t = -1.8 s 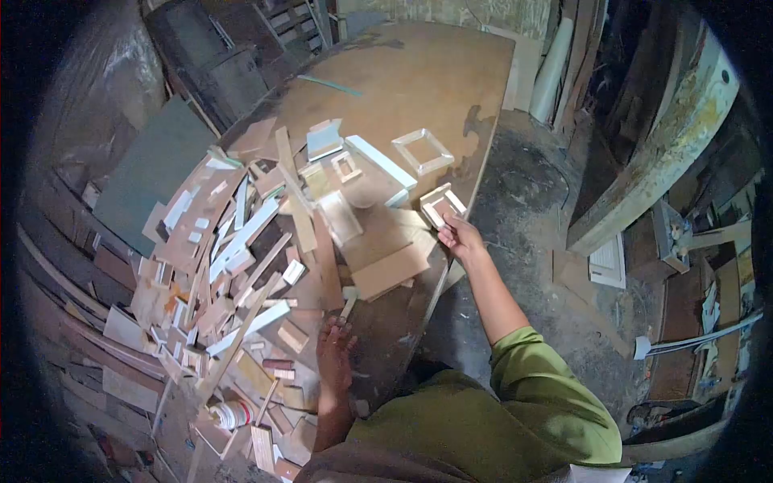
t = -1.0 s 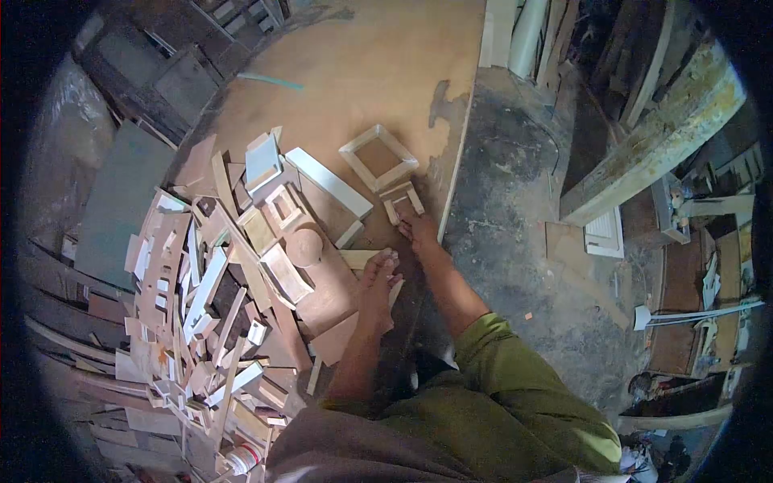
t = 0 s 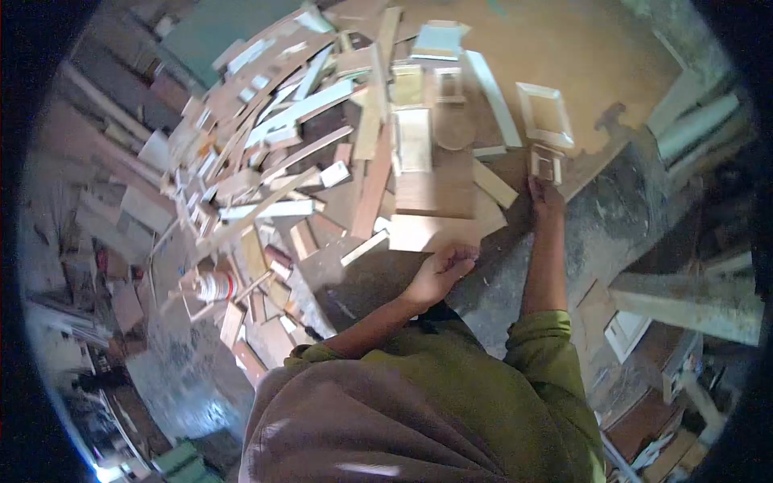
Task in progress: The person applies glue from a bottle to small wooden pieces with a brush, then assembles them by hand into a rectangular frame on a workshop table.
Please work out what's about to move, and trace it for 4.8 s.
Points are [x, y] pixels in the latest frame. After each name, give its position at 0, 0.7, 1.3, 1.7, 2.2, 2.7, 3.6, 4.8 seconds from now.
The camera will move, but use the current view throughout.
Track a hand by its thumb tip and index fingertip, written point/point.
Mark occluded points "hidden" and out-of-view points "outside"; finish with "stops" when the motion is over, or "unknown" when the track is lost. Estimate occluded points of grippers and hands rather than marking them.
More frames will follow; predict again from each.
small flat plywood piece: hidden hidden hidden hidden hidden [280, 263] [319, 285] [313, 301]
left hand: [469, 263]/[474, 254] [312, 292]/[323, 309] [234, 308]/[243, 312] [232, 306]/[241, 308] [250, 300]/[251, 293] [277, 288]/[257, 265] [284, 278]/[279, 269] [290, 308]/[291, 296]
right hand: [543, 177]/[541, 174] [407, 240]/[407, 244] [273, 297]/[277, 292] [267, 270]/[269, 263] [263, 259]/[267, 244] [287, 272]/[282, 249] [323, 293]/[324, 279] [318, 306]/[318, 301]

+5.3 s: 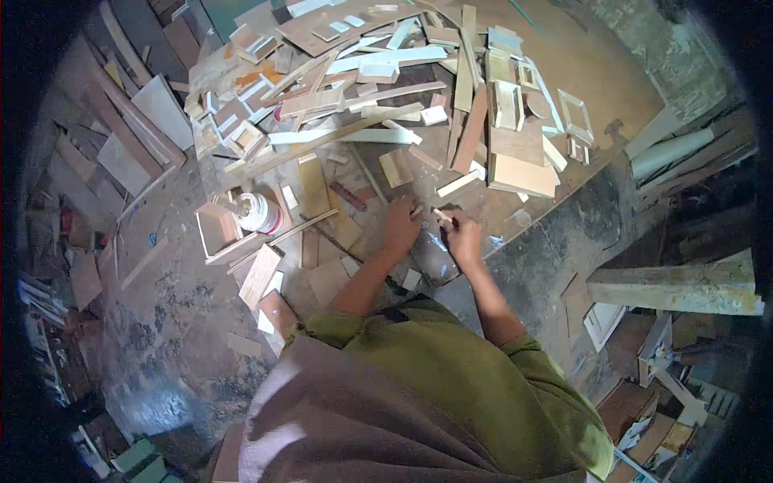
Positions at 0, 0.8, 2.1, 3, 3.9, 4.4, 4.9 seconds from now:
small flat plywood piece: [442, 216] [445, 214] [438, 210] [431, 216] [388, 224] [364, 246] [328, 247]
small flat plywood piece: [417, 211] [426, 218] [422, 219] [422, 218] [432, 221] stops
left hand: [423, 212]/[414, 199] [430, 224]/[422, 210] [427, 209]/[427, 207] [426, 207]/[425, 205] [377, 218]/[375, 209] [362, 245]/[359, 236] [321, 244]/[319, 236]
right hand: [446, 221]/[447, 213] [447, 214]/[448, 208] [439, 216]/[438, 201] [430, 221]/[433, 218] [393, 235]/[398, 225] [374, 250]/[378, 243] [352, 265]/[353, 259]

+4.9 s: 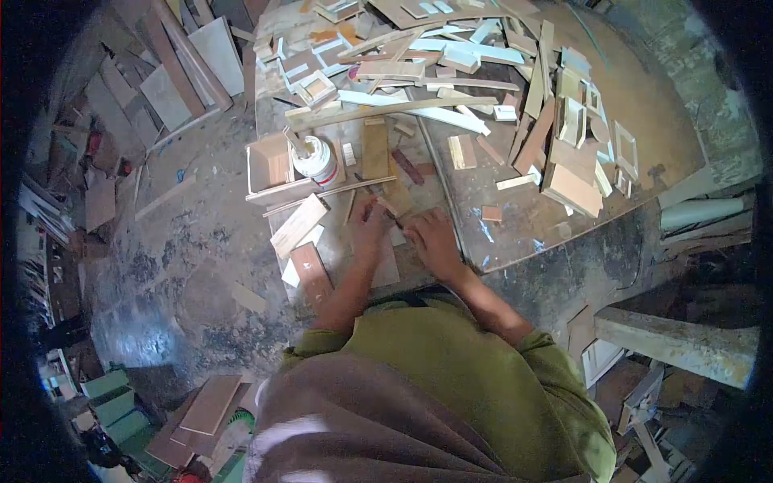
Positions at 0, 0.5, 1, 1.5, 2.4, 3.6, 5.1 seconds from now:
small flat plywood piece: [388, 208] [388, 206] [402, 182] [410, 206] [395, 217] [389, 169] [516, 210]
left hand: [382, 203]/[379, 196] [384, 204]/[381, 197] [396, 184]/[394, 176] [370, 200]/[374, 199] [387, 207]/[390, 211] [377, 162]/[387, 169] [433, 193]/[423, 188]
right hand: [409, 231]/[412, 225] [395, 221]/[403, 213] [413, 192]/[414, 189] [404, 208]/[413, 209] [403, 219]/[405, 211] [384, 168]/[389, 160] [524, 215]/[523, 209]

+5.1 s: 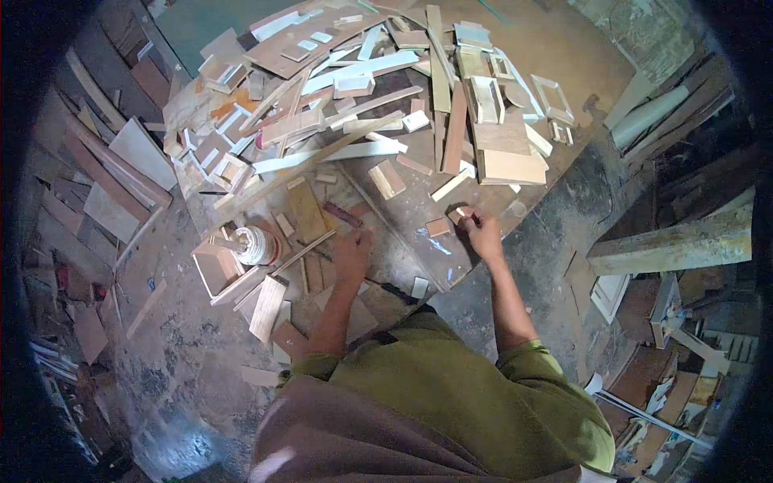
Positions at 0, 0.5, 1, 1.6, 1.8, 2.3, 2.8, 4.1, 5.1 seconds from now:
small flat plywood piece: [459, 215] [452, 214] [454, 206] [425, 206] [424, 207] [428, 208] [442, 206] [417, 235] [401, 254]
small flat plywood piece: [438, 227] [438, 227] [422, 218] [409, 211] [409, 211] [411, 208] [428, 210] [405, 231] [420, 217]
left hand: [372, 234]/[362, 232] [439, 238]/[426, 216] [426, 227]/[417, 214] [416, 213]/[410, 203] [415, 211]/[411, 201] [418, 208]/[415, 198] [430, 208]/[428, 202] [405, 235]/[398, 229] [371, 228]/[366, 231]
right hand: [468, 217]/[466, 212] [461, 218]/[461, 212] [460, 212]/[458, 207] [432, 212]/[431, 202] [431, 213]/[430, 204] [437, 214]/[436, 202] [447, 210]/[443, 200] [425, 230]/[418, 220] [397, 249]/[385, 245]

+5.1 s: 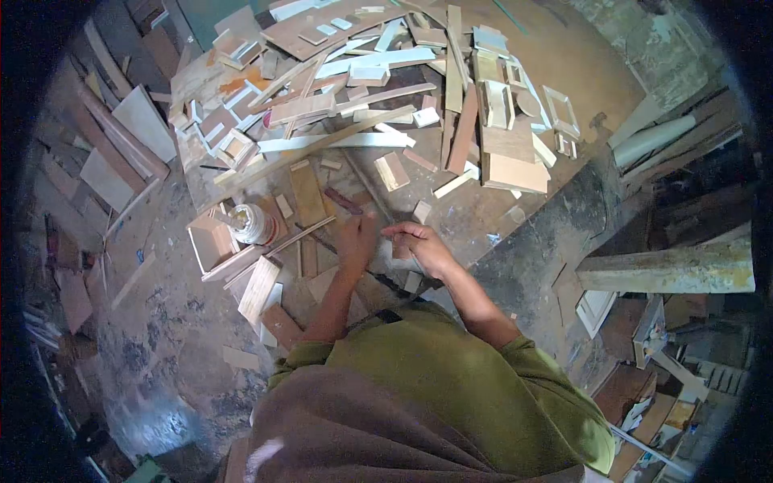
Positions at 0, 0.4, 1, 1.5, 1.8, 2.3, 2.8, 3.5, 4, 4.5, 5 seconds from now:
small flat plywood piece: [401, 246] [448, 217] [437, 210] [430, 210] [430, 207] [426, 203] [412, 215] [394, 229] [379, 238] [379, 243] [379, 247]
small flat plywood piece: [422, 211] [422, 211] [421, 211] [415, 209] [415, 209] [414, 207] [403, 219] [383, 230] [370, 240] [398, 230] [425, 219]
left hand: [373, 218]/[367, 220] [377, 226]/[367, 230] [420, 220]/[412, 202] [416, 216]/[413, 202] [416, 216]/[416, 205] [412, 212]/[410, 204] [397, 212]/[396, 207] [377, 226]/[377, 223] [365, 241]/[364, 234] [352, 238]/[351, 241] [367, 248]/[364, 247]
right hand: [397, 241]/[385, 236] [444, 219]/[441, 213] [442, 214]/[441, 194] [436, 216]/[433, 207] [434, 214]/[433, 204] [422, 209]/[427, 200] [408, 216]/[409, 209] [389, 232]/[389, 226] [378, 239]/[378, 230] [383, 238]/[380, 235] [380, 243]/[380, 241]

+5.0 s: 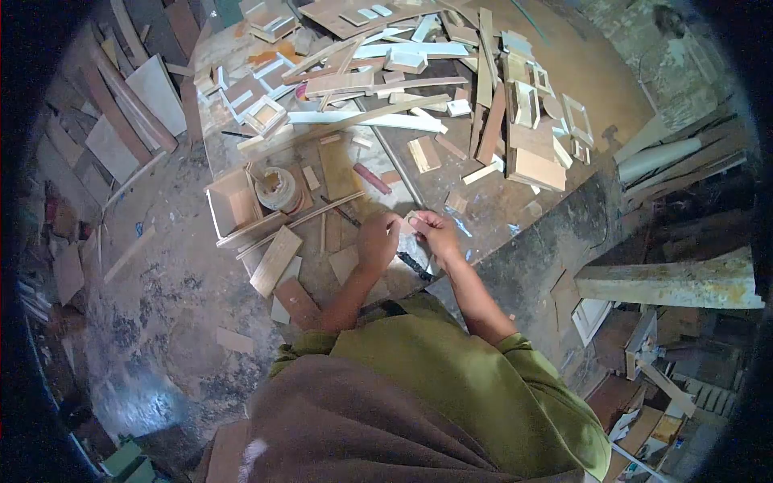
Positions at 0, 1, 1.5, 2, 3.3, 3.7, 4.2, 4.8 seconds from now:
small flat plywood piece: [409, 225] [453, 176] [453, 176] [453, 176] [456, 187] [449, 187] [449, 183] [461, 167]
small flat plywood piece: [457, 202] [457, 202] [457, 202] [457, 202] [425, 183] [437, 184] [435, 181] [453, 182]
left hand: [398, 224]/[395, 223] [397, 205]/[388, 211] [376, 188]/[412, 199] [378, 204]/[380, 212] [426, 188]/[424, 174] [441, 190]/[438, 176] stops
right hand: [412, 221]/[410, 219] [468, 191]/[469, 179] [402, 217]/[397, 209] [408, 208]/[405, 207] [461, 195]/[463, 185] [455, 193]/[455, 184] [455, 191]/[457, 178] [464, 175]/[469, 167]

